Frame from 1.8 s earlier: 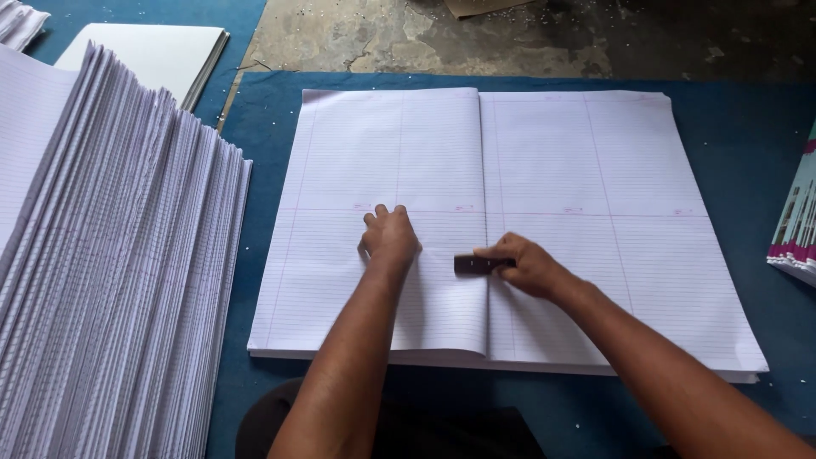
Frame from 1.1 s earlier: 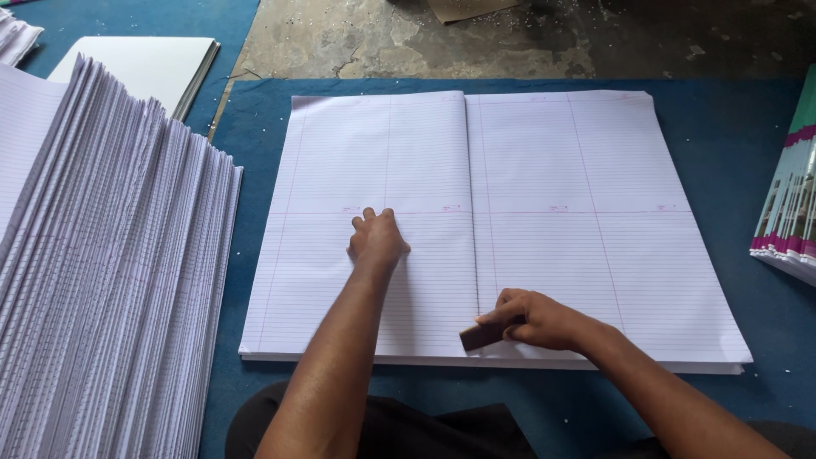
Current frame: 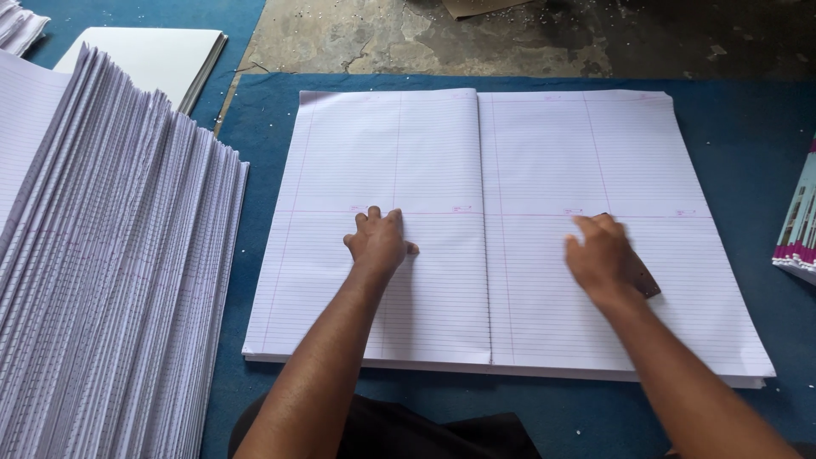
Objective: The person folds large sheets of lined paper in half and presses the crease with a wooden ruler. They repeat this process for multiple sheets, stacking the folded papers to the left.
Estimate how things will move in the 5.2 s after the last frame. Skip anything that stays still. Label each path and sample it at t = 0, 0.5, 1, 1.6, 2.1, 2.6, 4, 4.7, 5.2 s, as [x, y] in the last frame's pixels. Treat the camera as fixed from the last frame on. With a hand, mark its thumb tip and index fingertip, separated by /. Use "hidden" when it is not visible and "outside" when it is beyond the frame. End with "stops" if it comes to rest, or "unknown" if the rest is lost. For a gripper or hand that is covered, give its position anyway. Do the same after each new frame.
dark wooden ruler: [636, 269] [627, 254] stops
folded lined paper sheets: [375, 219] [382, 216] [398, 218] [463, 216] [453, 216] [439, 218] [421, 218] stops
left hand: [417, 249]/[397, 215] [372, 235]/[360, 225] [311, 235]/[292, 230] [357, 231]/[352, 229] [364, 234]/[364, 228] [370, 232]/[367, 227] [375, 233]/[371, 230] [365, 232]/[370, 228] [385, 229]/[387, 236]
right hand: [569, 236]/[575, 218] [473, 216]/[494, 216] [484, 206]/[481, 221] [557, 197]/[554, 212] [500, 205]/[498, 202] [465, 231]/[490, 191] [444, 219]/[463, 187] [436, 224]/[459, 191] [467, 212]/[479, 189]

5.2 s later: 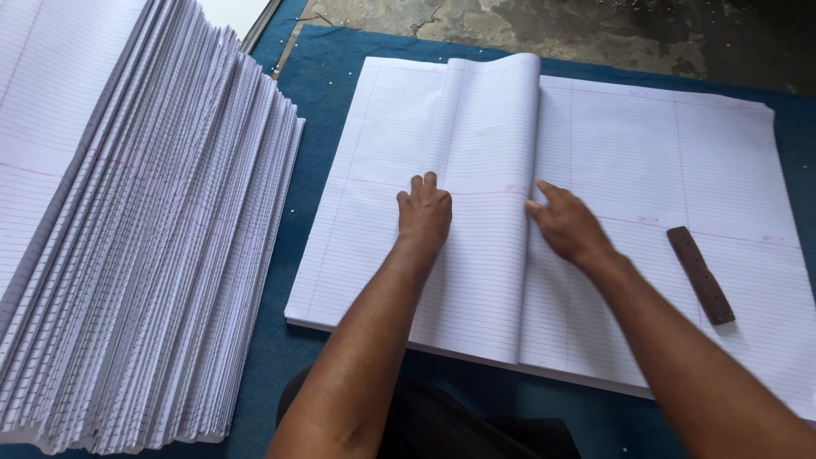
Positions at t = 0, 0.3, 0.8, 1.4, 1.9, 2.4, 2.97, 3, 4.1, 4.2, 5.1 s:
dark wooden ruler: [701, 275] [701, 273] [700, 270] [519, 228] [519, 232] [523, 148] [533, 86] [535, 83] [535, 160] [532, 180] [520, 339]
left hand: [435, 210]/[435, 218] [442, 219]/[439, 213] [465, 255]/[444, 223] [468, 254]/[446, 201] [462, 258]/[458, 181] [460, 255]/[456, 181] [457, 254]/[456, 181] [457, 254]/[456, 181] [460, 256]/[455, 182] [462, 254]/[450, 187] [460, 250]/[439, 221]
right hand: [528, 204]/[541, 182] [631, 227]/[648, 199] [680, 272]/[694, 261] [525, 240]/[508, 214] [526, 250]/[509, 225] [531, 172]/[520, 145] [535, 109]/[539, 84] [536, 107]/[540, 82] [532, 181]/[525, 157] [532, 196]/[520, 173] [522, 341]/[497, 320]

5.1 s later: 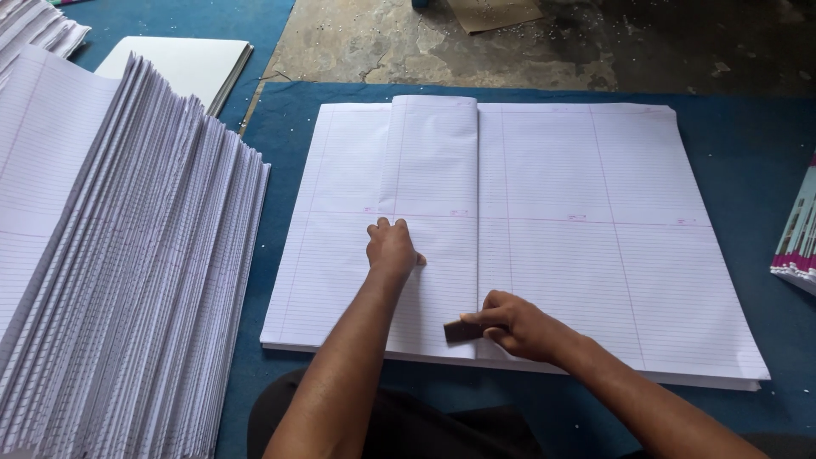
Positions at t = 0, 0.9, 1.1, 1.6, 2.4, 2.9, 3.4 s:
dark wooden ruler: [472, 329] [605, 262] [679, 260] [760, 307] stops
folded lined paper sheets: [431, 222] [430, 223] [430, 223] [430, 223] [422, 218] [497, 202] [490, 216]
left hand: [424, 261]/[403, 238] [424, 261]/[402, 236] [422, 263]/[405, 241] [460, 267]/[445, 251] [456, 231]/[453, 222] [493, 174]/[487, 158] [448, 219]/[443, 215]
right hand: [485, 335]/[461, 320] [598, 262]/[588, 237] [674, 256]/[665, 233] [764, 303]/[760, 282] [680, 247]/[681, 229] [567, 238]/[565, 245] [531, 247]/[533, 270]

